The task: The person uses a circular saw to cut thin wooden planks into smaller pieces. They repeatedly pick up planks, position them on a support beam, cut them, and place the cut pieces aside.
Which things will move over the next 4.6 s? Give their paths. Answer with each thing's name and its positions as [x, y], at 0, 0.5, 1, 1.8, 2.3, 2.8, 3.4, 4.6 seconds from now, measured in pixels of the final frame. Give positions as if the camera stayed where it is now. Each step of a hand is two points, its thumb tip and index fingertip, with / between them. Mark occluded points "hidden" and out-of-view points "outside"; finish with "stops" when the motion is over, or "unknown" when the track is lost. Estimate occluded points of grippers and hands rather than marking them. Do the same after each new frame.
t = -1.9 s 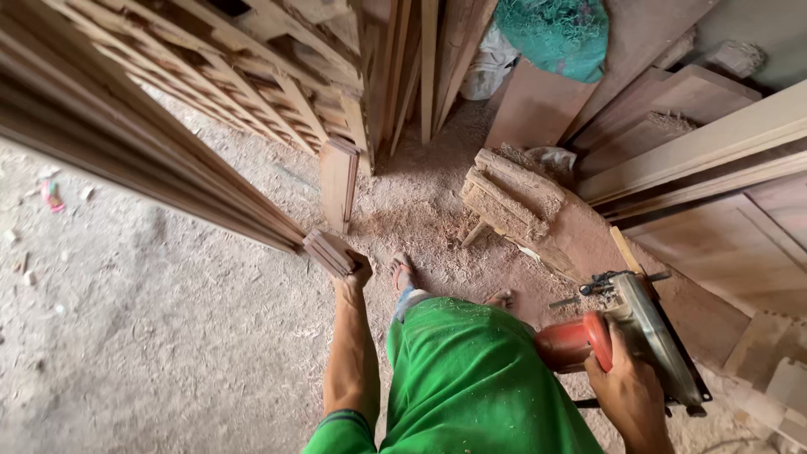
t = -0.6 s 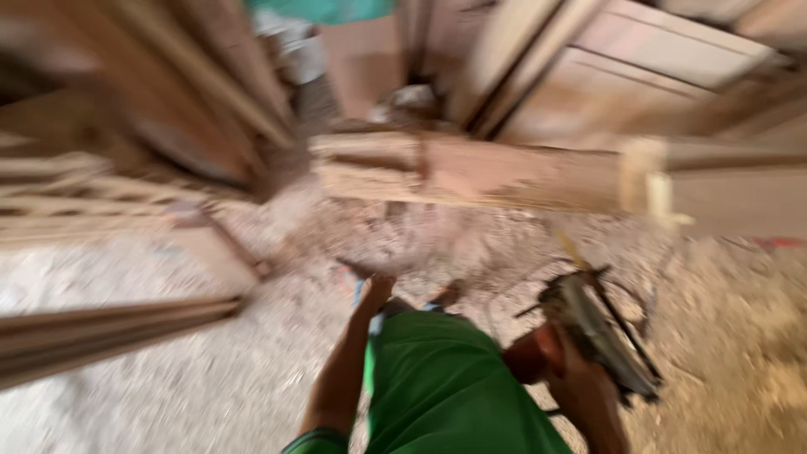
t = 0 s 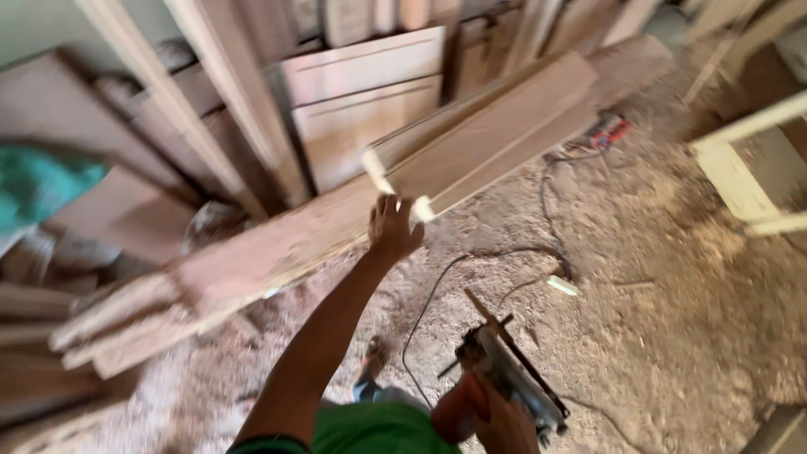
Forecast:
circular saw with red handle: [498, 388] [521, 394] [471, 332] [420, 331] [413, 290] [363, 276] [261, 306] [237, 331]
short pale grooved plank: [492, 136] [490, 148] [351, 367] [236, 370] [210, 318] [204, 322] [198, 328] [198, 328]
left hand: [420, 227]/[410, 201] [444, 227]/[418, 178] [298, 450]/[313, 431] [213, 373]/[254, 343] [168, 335]/[200, 297] [163, 334]/[195, 298] [219, 338]/[203, 333] [188, 369]/[186, 355]
right hand: [478, 410]/[476, 371] [476, 405]/[471, 370] [462, 345]/[444, 318] [423, 360]/[399, 335] [427, 314]/[399, 293] [387, 298]/[358, 276] [281, 321]/[251, 309] [246, 351]/[230, 342]

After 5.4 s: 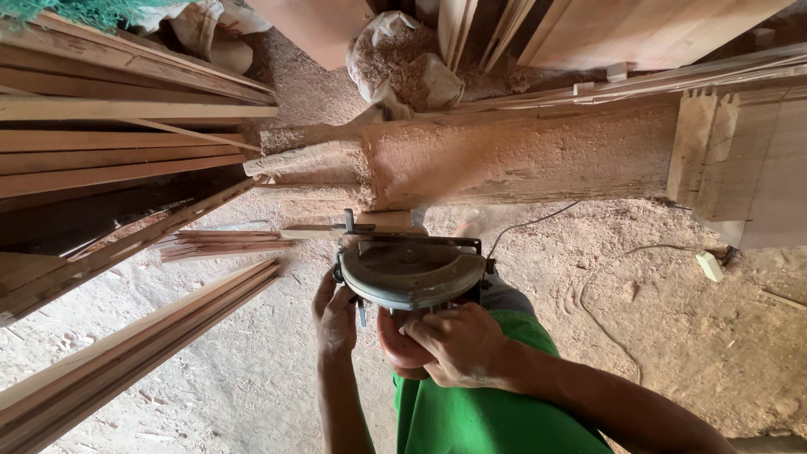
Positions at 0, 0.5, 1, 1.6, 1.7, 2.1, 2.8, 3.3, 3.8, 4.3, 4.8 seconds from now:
circular saw with red handle: [410, 290] [395, 286] [355, 310] [480, 288] [474, 285] [468, 274] [450, 236] [465, 265] [468, 273] [458, 277] [435, 278]
left hand: [350, 285]/[346, 263] [337, 284]/[332, 262] [289, 315]/[280, 286] [407, 285]/[388, 255] [406, 281]/[389, 253] [405, 266]/[390, 241] [395, 245]/[376, 225] [410, 257]/[394, 232] [403, 274]/[392, 249] [396, 280]/[389, 258] [376, 281]/[373, 265]
right hand: [426, 356]/[415, 333] [405, 354]/[399, 333] [375, 371]/[358, 346] [501, 354]/[475, 329] [496, 352]/[472, 327] [491, 321]/[481, 307] [465, 241]/[456, 223] [497, 300]/[490, 280] [495, 321]/[485, 308] [491, 335]/[481, 319] [473, 338]/[461, 322]

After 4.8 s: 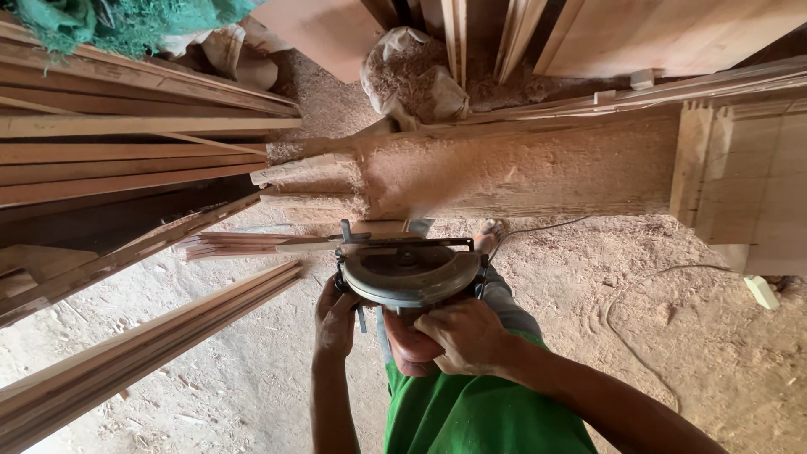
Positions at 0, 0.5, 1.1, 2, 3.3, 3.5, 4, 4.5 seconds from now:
circular saw with red handle: [409, 288] [381, 287] [344, 288] [585, 346] [485, 319] [456, 285] [438, 279] [404, 289]
short pale grooved plank: [380, 230] [380, 230] [380, 230] [394, 253] [377, 233] stops
left hand: [354, 288]/[354, 272] [332, 291]/[331, 276] [298, 297]/[293, 279] [379, 235]/[392, 228] [386, 280]/[376, 253] [396, 278]/[378, 250] [382, 284]/[373, 256] [348, 285]/[349, 266]
right hand: [437, 351]/[425, 333] [408, 343]/[399, 330] [360, 338]/[342, 324] [563, 389]/[552, 353] [488, 356]/[477, 334] [465, 346]/[456, 329] [454, 337]/[450, 321] [409, 351]/[403, 340]

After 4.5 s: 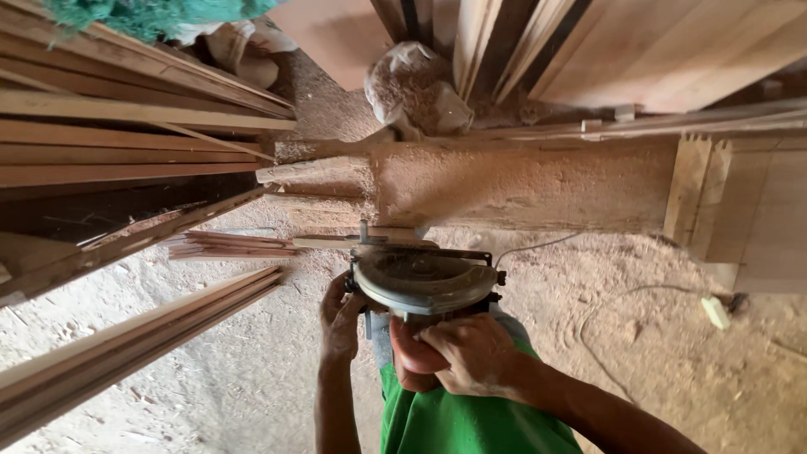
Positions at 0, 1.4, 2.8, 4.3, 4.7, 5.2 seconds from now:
circular saw with red handle: [421, 296] [346, 318] [435, 293] [420, 321] [608, 362] [623, 373]
short pale grooved plank: [390, 235] [390, 235] [390, 235] [390, 235] [388, 251] [360, 284]
left hand: [361, 291]/[360, 271] [275, 323]/[273, 294] [375, 296]/[369, 274] [318, 306]/[315, 279] [367, 223]/[405, 210] [337, 279]/[370, 264]
right hand: [432, 359]/[427, 347] [360, 385]/[341, 350] [467, 355]/[453, 336] [437, 391]/[414, 364] [570, 422]/[562, 381] [585, 424]/[576, 391]

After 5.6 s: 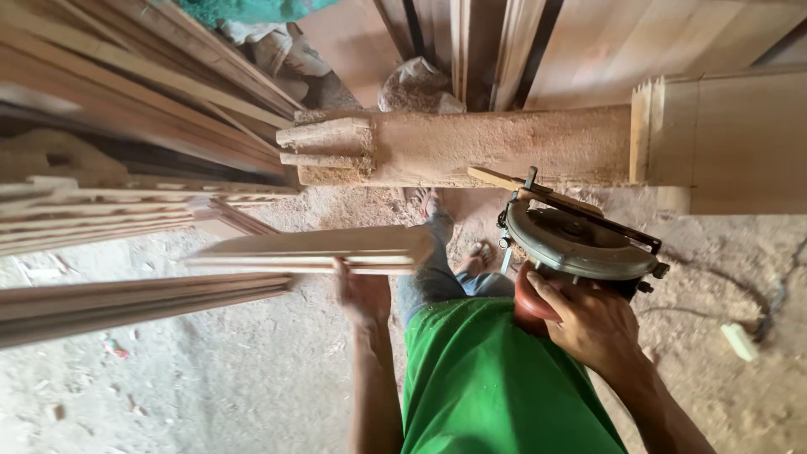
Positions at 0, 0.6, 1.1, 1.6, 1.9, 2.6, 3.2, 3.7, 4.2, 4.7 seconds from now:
circular saw with red handle: [574, 252] [583, 259] [536, 242] [583, 256] [578, 249] [483, 210] [440, 199] [423, 202] [396, 206] [377, 210]
short pale grooved plank: [313, 251] [221, 289] [306, 202] [369, 189] [389, 183] [379, 183] stops
left hand: [329, 263]/[328, 233] [218, 270]/[170, 303] [343, 215]/[257, 208] [390, 181]/[335, 185] [414, 183]/[353, 175] [403, 210]/[390, 195] [395, 209]/[381, 189] [373, 213]/[369, 200] [347, 212]/[348, 203] [329, 212]/[330, 203]
right hand: [552, 315]/[532, 277] [555, 315]/[541, 278] [529, 274]/[515, 250] [569, 284]/[554, 267] [558, 278]/[541, 260] [506, 244]/[492, 213] [458, 225]/[453, 211] [426, 229]/[423, 218] [394, 236]/[392, 224] [378, 244]/[372, 227]

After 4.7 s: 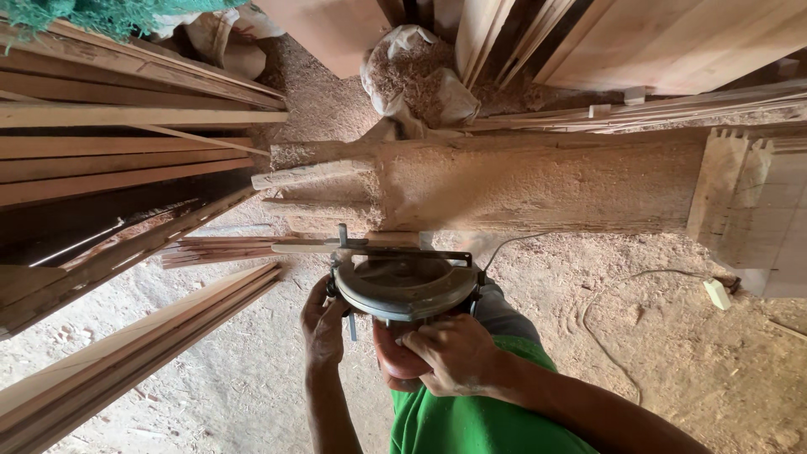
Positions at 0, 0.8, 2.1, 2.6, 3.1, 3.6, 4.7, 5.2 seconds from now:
circular saw with red handle: [403, 299] [478, 313] [436, 293] [413, 291] [387, 292] [487, 320] [621, 374] [630, 379]
short pale grooved plank: [392, 240] [392, 240] [392, 240] [392, 240] [392, 240] [392, 240] [417, 279] [418, 254]
left hand: [343, 295]/[340, 274] [371, 316]/[362, 295] [380, 295]/[369, 274] [358, 296]/[347, 277] [333, 303]/[319, 284] [348, 285]/[373, 275] [419, 282]/[443, 272] [398, 235]/[410, 235]
right hand: [419, 367]/[410, 347] [472, 375]/[453, 342] [472, 354]/[459, 334] [444, 345]/[436, 333] [413, 341]/[406, 328] [497, 375]/[481, 352] [607, 422]/[591, 394] [605, 428]/[590, 396]

